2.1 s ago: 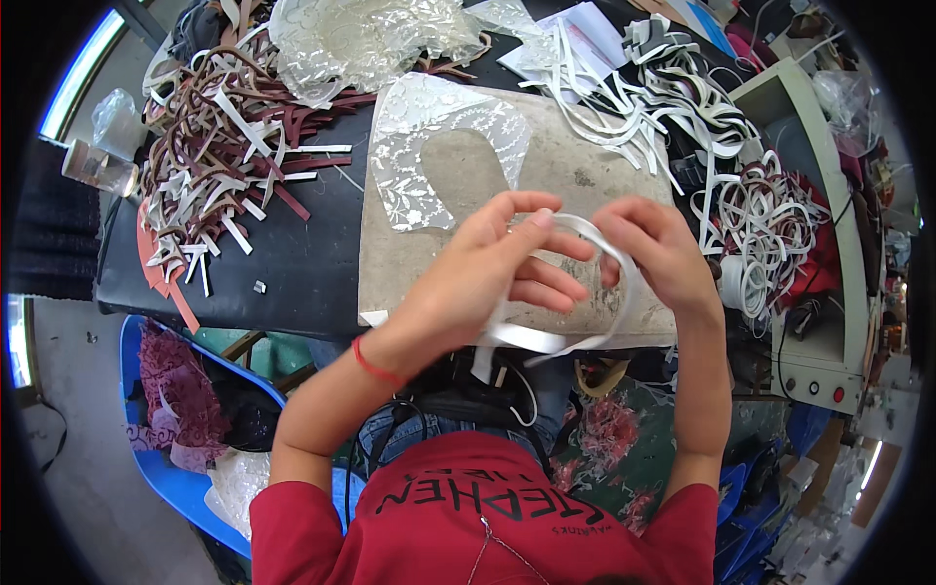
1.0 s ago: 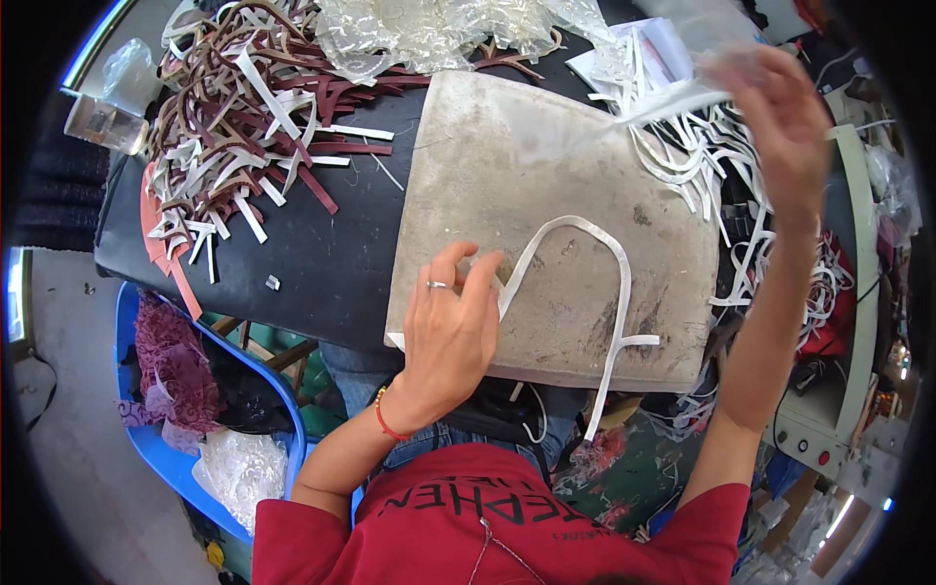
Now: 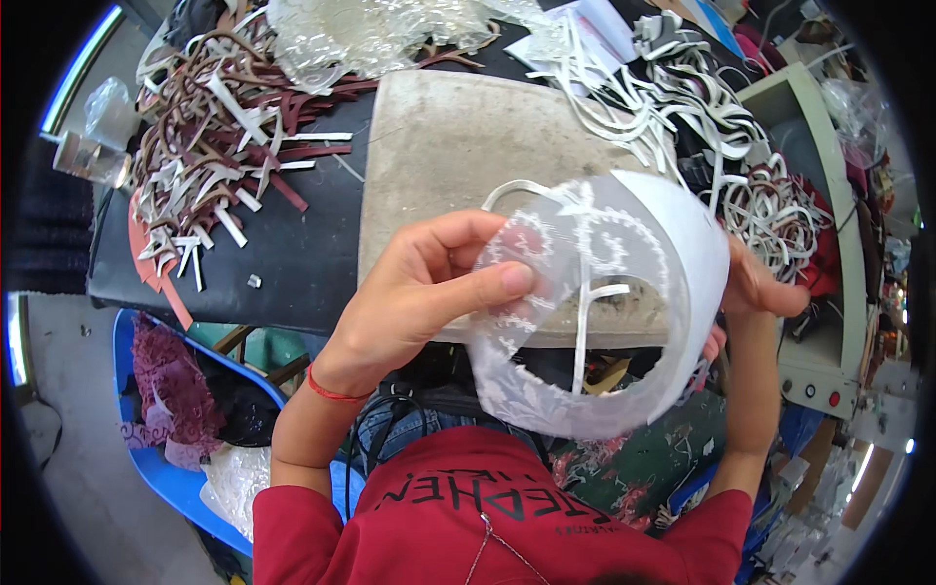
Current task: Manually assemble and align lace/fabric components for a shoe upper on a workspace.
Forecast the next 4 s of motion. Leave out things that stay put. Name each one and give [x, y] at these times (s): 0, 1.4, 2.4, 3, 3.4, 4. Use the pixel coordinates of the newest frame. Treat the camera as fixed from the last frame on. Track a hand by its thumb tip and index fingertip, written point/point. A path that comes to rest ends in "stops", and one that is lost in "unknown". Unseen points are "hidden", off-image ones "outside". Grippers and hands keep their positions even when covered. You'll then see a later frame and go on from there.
white lace shoe upper: [670, 278] [554, 143] [591, 159] [537, 93] [530, 130] [495, 144]
left hand: [521, 278]/[538, 249] [456, 222]/[443, 186] [480, 228]/[473, 183] [518, 96]/[517, 84] [482, 190]/[483, 153] [418, 247]/[416, 231]
right hand: [801, 303]/[676, 251] [590, 185]/[568, 190] [632, 217]/[622, 208] [619, 78]/[617, 80] [549, 176]/[540, 169] [473, 235]/[480, 244]

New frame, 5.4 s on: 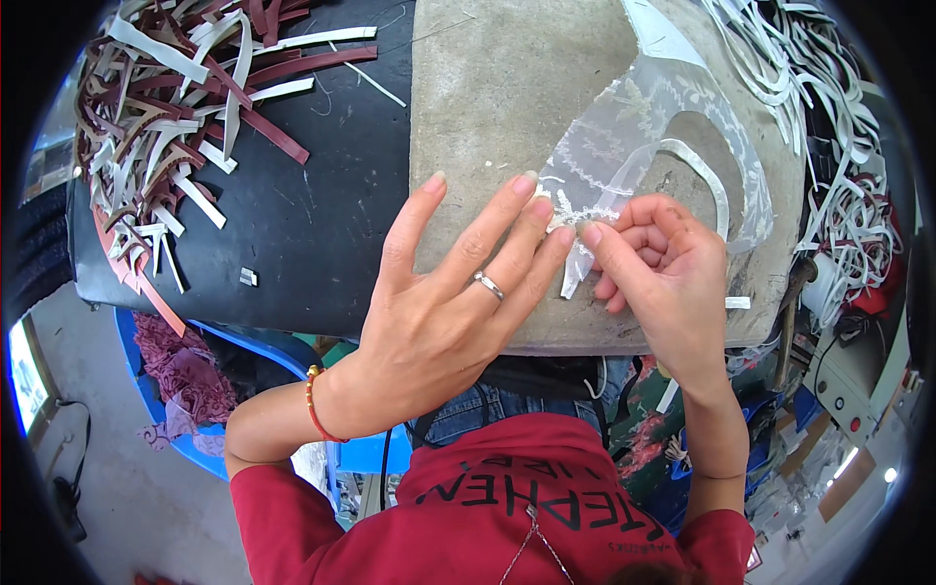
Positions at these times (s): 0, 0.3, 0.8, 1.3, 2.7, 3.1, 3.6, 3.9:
white lace shoe upper: [658, 91] [662, 90] [662, 88] [651, 72] hidden [788, 183] [863, 235] [888, 354]
white U-shaped trim strip: [679, 148] [679, 148] [679, 148] [679, 148] [637, 127] [643, 137] [626, 131] [735, 161]
left hand: [502, 287]/[558, 237] [498, 293]/[566, 250] [507, 342]/[576, 288] [508, 358]/[572, 290] [493, 285]/[501, 261] [486, 312]/[504, 258] [483, 257]/[494, 222] [477, 277]/[481, 231]

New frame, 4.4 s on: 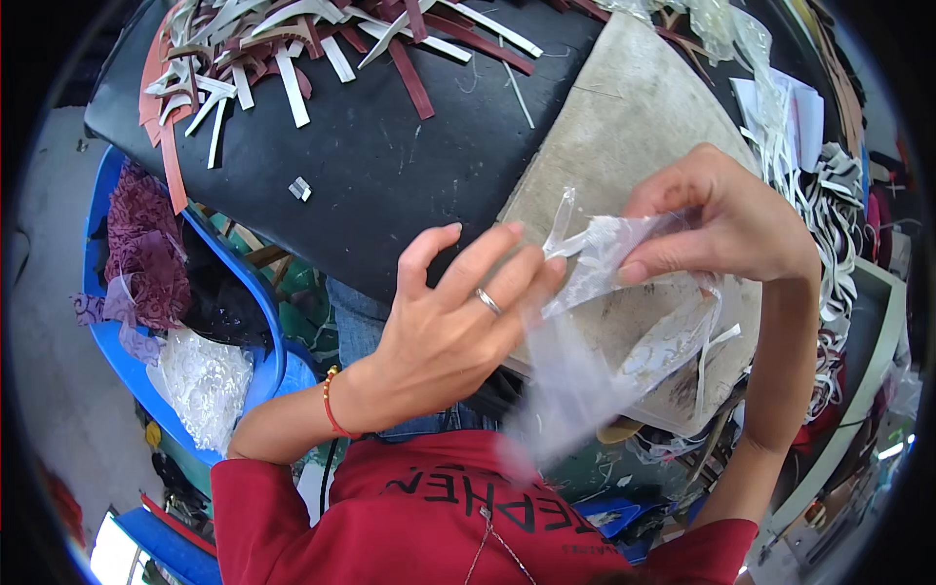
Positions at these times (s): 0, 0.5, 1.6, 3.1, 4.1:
white lace shoe upper: [629, 329] [591, 309] [658, 325] [647, 314] [560, 373]
white U-shaped trim strip: [709, 300] [705, 327] [705, 327] [705, 327] [665, 233]
left hand: [508, 324]/[531, 282] [501, 345]/[505, 301] [495, 424]/[504, 417] [471, 335]/[513, 294] [494, 327]/[577, 261]
right hand: [632, 278]/[636, 264] [627, 297]/[633, 270] [587, 265]/[592, 242] [573, 246]/[580, 219] [585, 366]/[593, 341]

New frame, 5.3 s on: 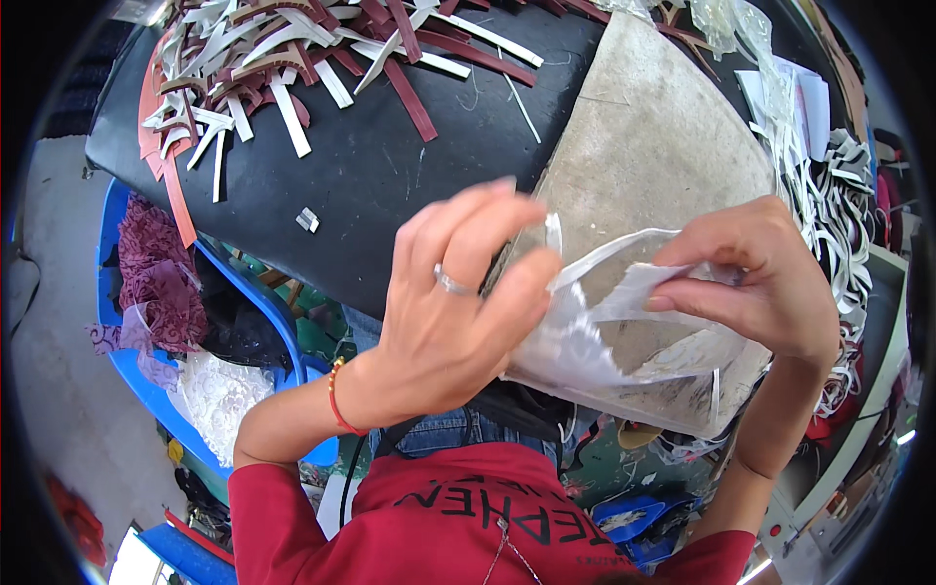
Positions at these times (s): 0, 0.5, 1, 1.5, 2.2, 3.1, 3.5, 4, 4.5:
white lace shoe upper: [665, 344] [690, 312] [695, 310] [691, 305] [689, 275] [693, 271] [696, 285] [703, 280] [703, 291]
white U-shaped trim strip: [636, 237] [718, 331] [718, 331] [718, 331] [718, 331] [718, 331] [718, 331] [638, 253] [631, 257]
left hand: [526, 297]/[544, 267] [504, 349]/[544, 318] [496, 351]/[532, 313] [487, 356]/[540, 307] [484, 342]/[536, 304] [499, 324]/[543, 282] [495, 324]/[553, 275] [467, 309]/[555, 273] [548, 307]/[596, 255]
right hand: [658, 302]/[661, 277] [614, 262]/[612, 240] [600, 257]/[594, 239] [595, 255]/[587, 237] [555, 226]/[583, 218] [607, 241]/[601, 186] [613, 252]/[608, 192] [660, 254]/[677, 216] [665, 272]/[649, 206]

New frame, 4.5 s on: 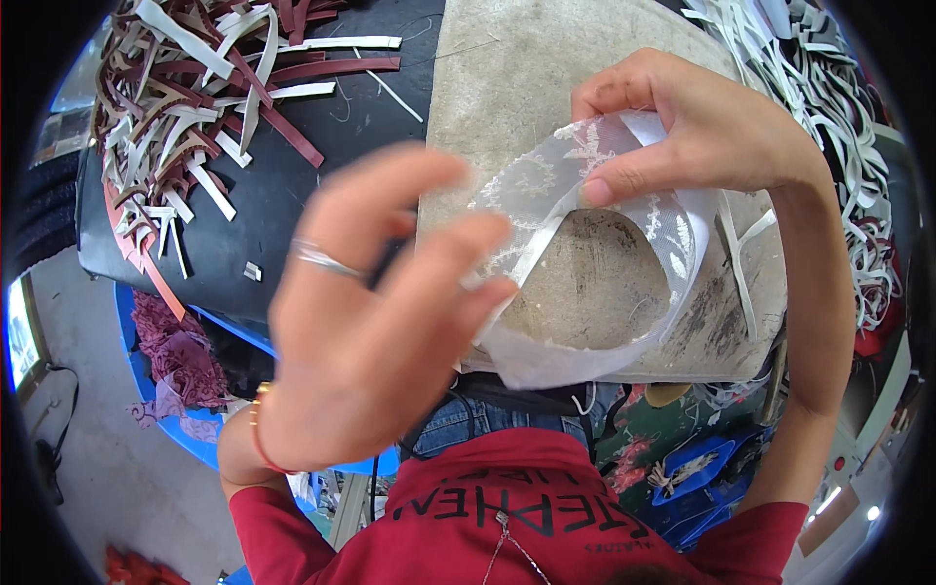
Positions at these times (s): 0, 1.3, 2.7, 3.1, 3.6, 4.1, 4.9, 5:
white lace shoe upper: [670, 219] [638, 247] [628, 235] [627, 273] [633, 246] [613, 206] [584, 256] [574, 241]
white U-shaped trim strip: [567, 205] [459, 272] [482, 251] [471, 269] [490, 241] [541, 211] [548, 204] [548, 201]
left hand: [468, 290]/[481, 223] [442, 277]/[415, 174] [440, 329]/[478, 269] [467, 329]/[472, 274] [455, 323]/[469, 253] [436, 310]/[494, 232] [498, 274]/[517, 208] [493, 280]/[520, 210]
right hand: [605, 210]/[579, 139] [568, 245]/[581, 191] [578, 217]/[579, 156] [492, 274]/[507, 203] [511, 197]/[513, 155] [578, 178]/[573, 126] [747, 441]/[623, 193] [612, 299]/[607, 230]

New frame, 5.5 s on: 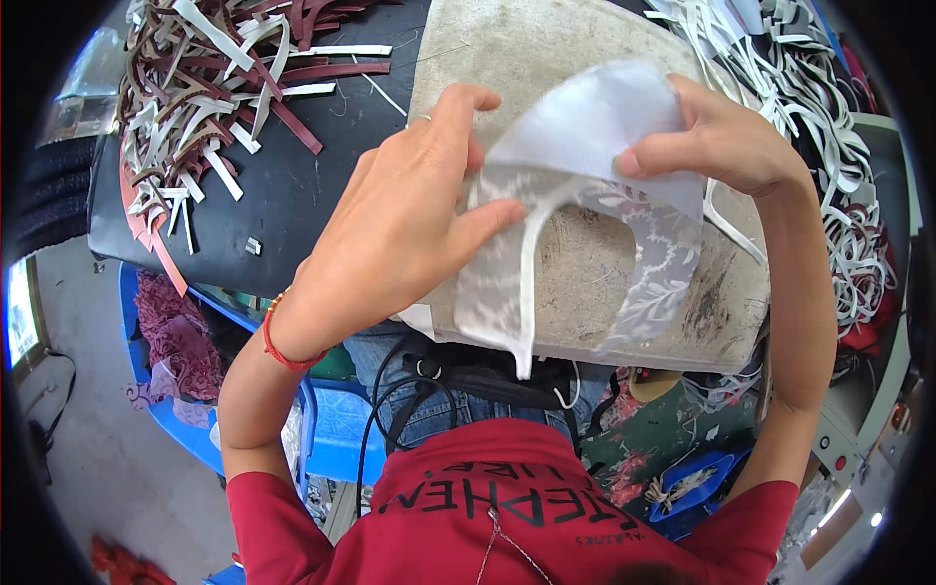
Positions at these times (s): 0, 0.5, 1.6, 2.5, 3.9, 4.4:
white lace shoe upper: [585, 178] [548, 140] [535, 123] [531, 110] [556, 109] [562, 106]
white U-shaped trim strip: [570, 187] [535, 148] [540, 138] [582, 132] [638, 176] [638, 176]
left hand: [505, 200]/[494, 110] [468, 200]/[428, 103] [484, 219]/[512, 150] [575, 212]/[577, 138] [600, 233]/[624, 155] [598, 252]/[636, 172]
right hand: [627, 162]/[619, 134] [615, 109]/[576, 89] [567, 127]/[568, 110] [568, 111]/[578, 110] [669, 190]/[687, 151] [676, 184]/[700, 165]

